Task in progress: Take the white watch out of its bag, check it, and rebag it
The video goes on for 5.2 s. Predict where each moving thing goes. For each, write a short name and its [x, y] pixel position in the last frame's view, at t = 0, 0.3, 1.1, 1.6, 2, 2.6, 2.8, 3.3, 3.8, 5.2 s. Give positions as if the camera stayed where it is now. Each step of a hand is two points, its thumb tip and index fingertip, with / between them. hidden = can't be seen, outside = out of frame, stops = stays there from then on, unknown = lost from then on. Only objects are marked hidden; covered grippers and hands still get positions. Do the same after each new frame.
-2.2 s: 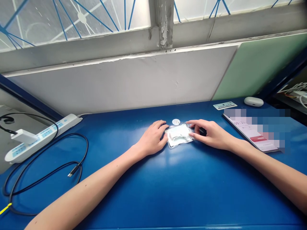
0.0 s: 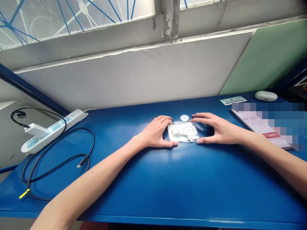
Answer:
left hand: [177, 147]/[174, 126] [178, 147]/[174, 127] [177, 146]/[175, 126] [177, 145]/[175, 125] [177, 146]/[173, 124] [175, 137]/[175, 126] [175, 135]/[176, 126] [175, 144]/[176, 122] [178, 146]/[176, 123] [178, 146]/[176, 123]
right hand: [198, 142]/[190, 121] [199, 142]/[189, 122] [199, 142]/[189, 121] [198, 142]/[189, 121] [198, 142]/[190, 121] [198, 135]/[188, 129] [197, 128]/[192, 126] [197, 128]/[191, 120] [199, 144]/[190, 120] [201, 144]/[190, 118]

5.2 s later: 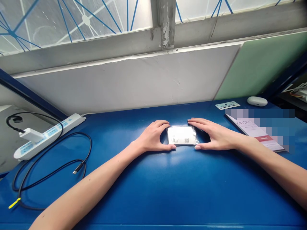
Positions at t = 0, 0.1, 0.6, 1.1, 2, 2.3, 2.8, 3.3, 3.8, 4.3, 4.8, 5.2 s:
left hand: [176, 150]/[174, 127] [176, 150]/[174, 127] [176, 147]/[174, 129] [176, 149]/[174, 130] [174, 146]/[174, 131] [174, 147]/[174, 130] [176, 150]/[176, 131] [176, 145]/[176, 133] [177, 148]/[176, 133] [176, 146]/[174, 131] stops
right hand: [198, 148]/[187, 122] [198, 148]/[188, 122] [186, 139]/[185, 122] [191, 133]/[185, 125] [197, 131]/[187, 129] [198, 132]/[191, 134] [191, 138]/[185, 133] [190, 140]/[184, 136] [189, 140]/[185, 137] [193, 136]/[189, 133] [195, 138]/[191, 130] [190, 141]/[184, 133]

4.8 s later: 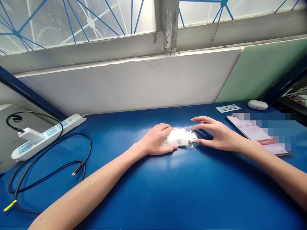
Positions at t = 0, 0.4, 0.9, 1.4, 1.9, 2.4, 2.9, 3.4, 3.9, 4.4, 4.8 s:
white wristwatch: [193, 136] [192, 137] [194, 136] [199, 134] [200, 127] [196, 130] [180, 112] [181, 131] [181, 127] stops
clear plastic bag with white card: [181, 138] [179, 138] [179, 139] [180, 139] [182, 142] [164, 134] stops
left hand: [177, 148]/[175, 134] [177, 149]/[175, 133] [177, 149]/[176, 133] [177, 150]/[176, 134] [178, 152]/[175, 134] [186, 141]/[184, 124] [183, 126]/[187, 133] [188, 132]/[194, 141] [186, 129]/[195, 139] [187, 128]/[193, 139] [188, 131]/[195, 142]
right hand: [197, 141]/[192, 132] [191, 144]/[185, 135] [195, 143]/[189, 134] [201, 138]/[194, 132] [203, 129]/[200, 124] [196, 131]/[194, 126] [178, 107]/[176, 105] [174, 111]/[162, 116] [176, 106]/[165, 112] [176, 110]/[164, 113] [176, 108]/[162, 114]

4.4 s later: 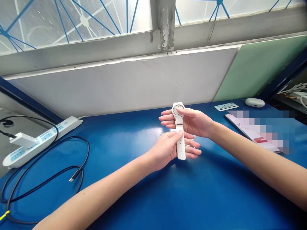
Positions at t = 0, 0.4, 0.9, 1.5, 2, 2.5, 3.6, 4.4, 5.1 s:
white wristwatch: [179, 127] [180, 128] [180, 128] [180, 127] [180, 126] [180, 123] [183, 118] [177, 119] [180, 126]
left hand: [187, 129]/[193, 139] [188, 131]/[196, 142] [185, 132]/[194, 141] [186, 132]/[194, 141] [188, 127]/[193, 139] [186, 126]/[195, 136] [191, 139]/[197, 146] [185, 128]/[187, 131] [194, 135]/[195, 143]
right hand: [175, 110]/[164, 114] [175, 108]/[162, 114] [176, 108]/[163, 114] [177, 105]/[162, 113] [180, 106]/[163, 109] [176, 106]/[167, 109] [176, 108]/[169, 105] [171, 113]/[167, 113] [180, 99]/[164, 111]

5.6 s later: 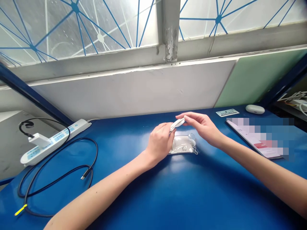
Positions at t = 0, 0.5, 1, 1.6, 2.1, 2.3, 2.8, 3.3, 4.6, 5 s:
white wristwatch: [177, 124] [188, 138] [196, 133] [196, 138] [193, 138] [191, 140] hidden hidden hidden hidden
left hand: [176, 130]/[178, 128] [185, 145]/[184, 134] [189, 151]/[183, 138] [187, 148]/[183, 137] [187, 150]/[182, 138] [187, 150]/[182, 138] [187, 150]/[182, 137] [182, 149]/[182, 135] stops
right hand: [185, 117]/[178, 119] [201, 143]/[192, 137] [206, 136]/[199, 133] [201, 142]/[194, 138] [202, 142]/[193, 140] [200, 146]/[189, 141] [198, 149]/[192, 143] [197, 157]/[188, 143] [196, 150]/[187, 140] [196, 150]/[187, 141]

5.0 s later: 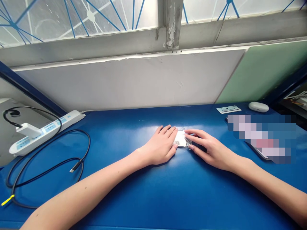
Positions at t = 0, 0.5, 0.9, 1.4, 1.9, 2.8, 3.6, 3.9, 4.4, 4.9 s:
white wristwatch: hidden hidden hidden hidden [178, 121] [181, 136] stops
clear plastic bag with white card: [181, 139] [181, 139] [181, 138] [185, 141] [176, 123] [181, 137] stops
left hand: [177, 146]/[178, 132] [178, 145]/[179, 131] [179, 146]/[179, 131] [184, 149]/[184, 134] [169, 128]/[177, 120] [180, 153]/[176, 128] [177, 152]/[175, 125] stops
right hand: [192, 148]/[182, 138] [188, 151]/[180, 136] [185, 161]/[180, 136] [194, 137]/[184, 131] [186, 119]/[184, 119] [190, 141]/[186, 120] [189, 149]/[183, 123] stops

